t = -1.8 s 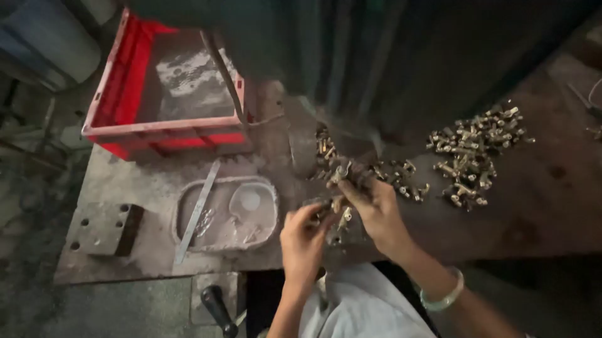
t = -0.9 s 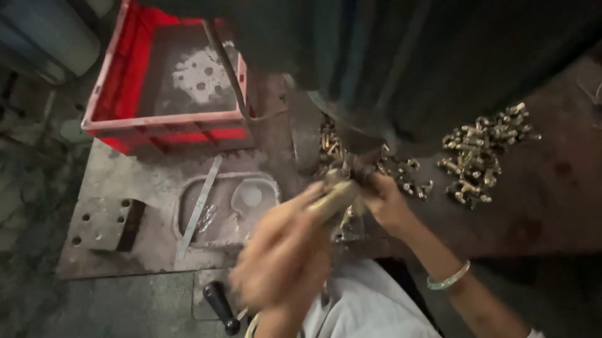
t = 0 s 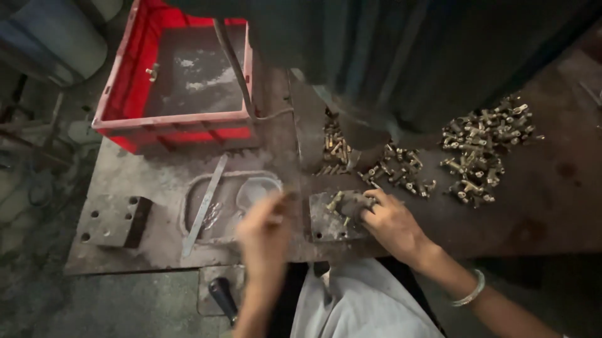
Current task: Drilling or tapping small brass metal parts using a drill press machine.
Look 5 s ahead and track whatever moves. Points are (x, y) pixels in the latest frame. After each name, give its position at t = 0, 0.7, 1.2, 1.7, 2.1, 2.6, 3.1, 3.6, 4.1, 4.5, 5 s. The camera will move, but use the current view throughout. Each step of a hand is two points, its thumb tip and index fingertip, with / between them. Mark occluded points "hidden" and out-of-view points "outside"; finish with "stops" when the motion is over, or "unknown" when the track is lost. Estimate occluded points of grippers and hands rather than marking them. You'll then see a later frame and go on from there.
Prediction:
dark grimy holder: (357, 202) (364, 165) (364, 173) (363, 172) (359, 164) (366, 175) (365, 169) (363, 170) (366, 170) (364, 169) (362, 180)
brass valve fitting: (334, 203) (344, 168) (344, 183) (343, 177) (344, 171) (347, 171) (348, 170) (346, 167) (349, 167) (346, 167) (344, 171)
brass valve fitting: (347, 220) (337, 197) (332, 204) (332, 204) (332, 204) (332, 204) (332, 204) (332, 204) (336, 198) (326, 224) hidden
brass valve fitting: hidden (376, 195) (377, 249) (347, 223) stops
small brass pin: hidden hidden hidden hidden hidden (269, 226) (276, 219) (330, 231) hidden hidden hidden
left hand: (283, 212)/(284, 192) (353, 229)/(363, 202) (381, 251)/(381, 240) (348, 244)/(367, 220) (384, 206)/(384, 207) (269, 237)/(273, 222) (267, 224)/(268, 215) (331, 242)/(326, 233) (342, 199)/(327, 197) (318, 224)/(311, 208) (339, 195)/(342, 176)
right hand: (367, 221)/(360, 212) (356, 175)/(345, 171) (355, 184)/(341, 184) (354, 184)/(340, 175) (354, 182)/(340, 175) (350, 182)/(342, 176) (351, 179)/(343, 172) (351, 178)/(341, 173) (352, 178)/(343, 173) (352, 177)/(343, 175) (354, 190)/(345, 178)

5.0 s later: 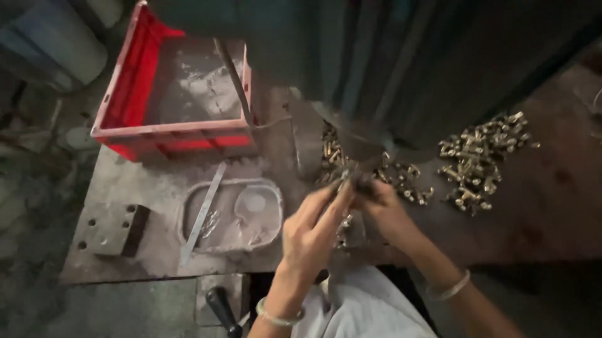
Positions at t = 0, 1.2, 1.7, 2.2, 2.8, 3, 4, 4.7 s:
dark grimy holder: (363, 185) (366, 179) (360, 195) (384, 263) (362, 197) (363, 189) (361, 173) (360, 171)
brass valve fitting: (345, 177) (348, 176) (339, 190) (337, 280) hidden hidden hidden hidden
brass valve fitting: hidden (320, 226) (325, 215) (330, 203) (344, 194) (348, 178) (342, 180) (342, 176)
brass valve fitting: hidden hidden hidden hidden hidden hidden (393, 228) (344, 225)
left hand: (340, 200)/(344, 181) (316, 232)/(308, 214) (340, 211)/(340, 190) (329, 274)/(329, 261) (345, 210)/(337, 191) (338, 191)/(315, 171) (383, 239)/(382, 220) (377, 233)/(372, 226)
right hand: (354, 195)/(346, 183) (352, 188)/(344, 189) (351, 208)/(344, 196) (377, 281)/(390, 270) (353, 211)/(347, 197) (353, 196)/(348, 187) (355, 187)/(342, 185) (354, 188)/(341, 182)

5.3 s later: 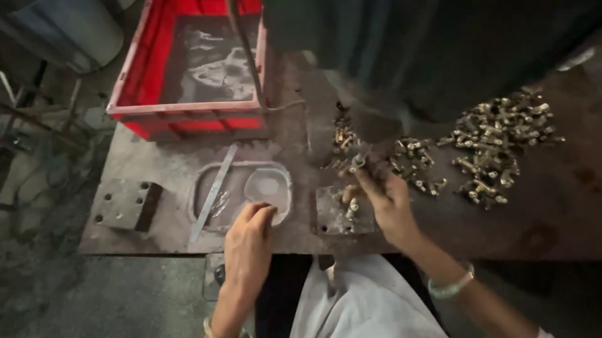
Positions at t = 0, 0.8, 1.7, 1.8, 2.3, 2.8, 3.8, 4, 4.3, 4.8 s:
dark grimy holder: (374, 167) (370, 164) (376, 162) (373, 163) (374, 164) (369, 186) (374, 185) (376, 173) (374, 175) (368, 171)
brass valve fitting: (357, 163) (354, 163) (357, 158) (355, 162) (356, 162) (351, 184) hidden hidden hidden hidden
brass valve fitting: (342, 197) (342, 197) (334, 194) (334, 194) (325, 223) (334, 209) (355, 176) (358, 162) (361, 160) (367, 165)
small brass pin: (271, 209) (322, 227) hidden hidden hidden hidden hidden hidden hidden hidden
left hand: (269, 227)/(277, 210) (317, 236)/(316, 228) (340, 200)/(343, 185) (347, 202)/(341, 187) (323, 231)/(318, 215) (341, 201)/(345, 183) (356, 193)/(350, 176) (356, 174)/(336, 152) (383, 230)/(387, 216) (382, 209)/(378, 193)
right hand: (362, 175)/(353, 171) (356, 173)/(347, 163) (359, 170)/(351, 158) (358, 172)/(349, 161) (359, 174)/(349, 169) (359, 199)/(352, 185) (363, 196)/(356, 179) (362, 183)/(356, 172) (363, 185)/(358, 176) (352, 176)/(345, 174)

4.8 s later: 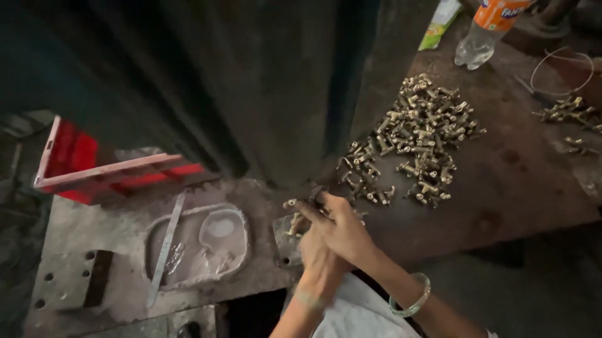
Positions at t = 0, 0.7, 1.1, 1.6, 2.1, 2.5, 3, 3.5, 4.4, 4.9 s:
dark grimy holder: (314, 197) (312, 190) (308, 197) (314, 194) (314, 193) (310, 190) (315, 190) (316, 192) (321, 188) (333, 262)
brass valve fitting: (293, 204) (294, 197) (289, 202) (294, 196) (294, 196) (291, 196) (297, 196) (297, 193) (302, 187) (310, 264)
brass valve fitting: (294, 224) (294, 224) (294, 224) (294, 224) (294, 224) (294, 224) (294, 224) (283, 226) (256, 228) (289, 228)
small brass pin: hidden hidden hidden (217, 260) (231, 253) (290, 258) (298, 250) hidden hidden hidden
left hand: (340, 228)/(334, 213) (354, 166)/(356, 169) (352, 175)/(353, 172) (220, 270)/(222, 256) (223, 259)/(223, 250) (288, 270)/(283, 259) (303, 258)/(294, 253) (288, 238)/(280, 222) (249, 248)/(220, 234) (308, 265)/(306, 261)
right hand: (299, 206)/(294, 203) (299, 205)/(302, 204) (302, 198)/(297, 196) (301, 204)/(295, 202) (300, 205)/(294, 195) (297, 206)/(292, 202) (302, 204)/(295, 198) (302, 202)/(294, 196) (316, 205)/(307, 193) (331, 273)/(329, 263)

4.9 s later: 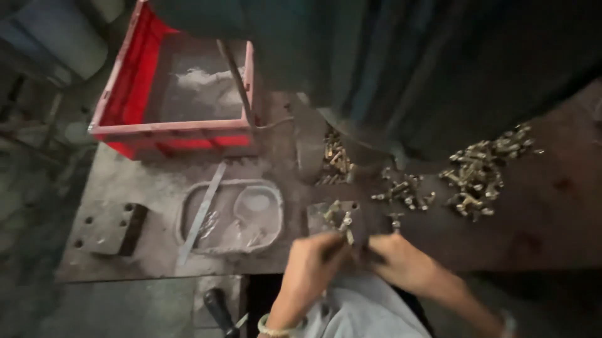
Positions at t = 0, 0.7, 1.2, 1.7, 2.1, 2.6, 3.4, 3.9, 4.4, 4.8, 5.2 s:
dark grimy holder: (368, 253) (369, 187) (367, 186) (366, 188) (363, 186) (344, 179) (335, 180) (338, 163) (345, 160) (340, 164) (337, 162)
brass valve fitting: (332, 211) (351, 183) (351, 181) (349, 180) (345, 184) (348, 184) (351, 177) (354, 175) (358, 176) (359, 176) (352, 174)
brass valve fitting: (346, 223) hidden hidden (336, 210) stops
small brass pin: hidden hidden hidden hidden hidden hidden hidden hidden (268, 225) (287, 230) (337, 241)
left hand: (347, 251)/(344, 246) (355, 200)/(348, 175) (352, 196)/(349, 171) (369, 239)/(372, 224) (371, 189)/(376, 171) (384, 240)/(385, 233) (348, 251)/(353, 222) (376, 259)/(376, 252) (266, 234)/(271, 225) (276, 237)/(277, 231) (338, 256)/(335, 246)
right hand: (365, 264)/(363, 253) (360, 197)/(352, 181) (353, 197)/(351, 178) (351, 193)/(344, 191) (343, 192)/(346, 196) (325, 191)/(332, 181) (326, 195)/(342, 201) (331, 169)/(342, 182) (336, 164)/(333, 172) (332, 170)/(328, 173) (327, 169)/(329, 179)

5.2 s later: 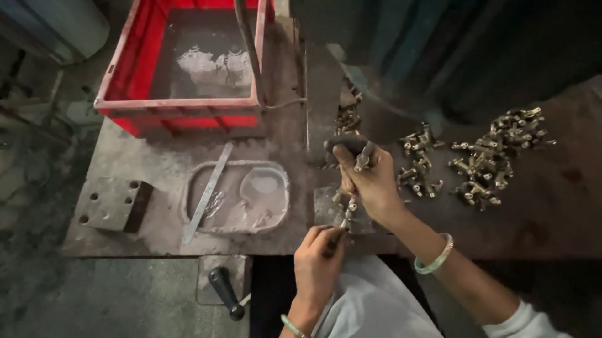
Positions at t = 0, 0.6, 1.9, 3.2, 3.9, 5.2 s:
dark grimy holder: (348, 145) (350, 147) (350, 189) (345, 147) (349, 148) (341, 166)
brass valve fitting: (363, 158) (368, 157) (367, 192) (361, 156) (361, 162) (354, 169)
left hand: (345, 241)/(342, 231) (352, 197)/(346, 195) (335, 212)/(338, 194) (338, 203)/(324, 177) (393, 205)/(393, 185) (357, 245)/(357, 192)
right hand: (337, 151)/(339, 162) (339, 155)/(345, 168) (353, 194)/(358, 174) (334, 148)/(339, 146) (332, 155)/(338, 173) (332, 172)/(344, 177)

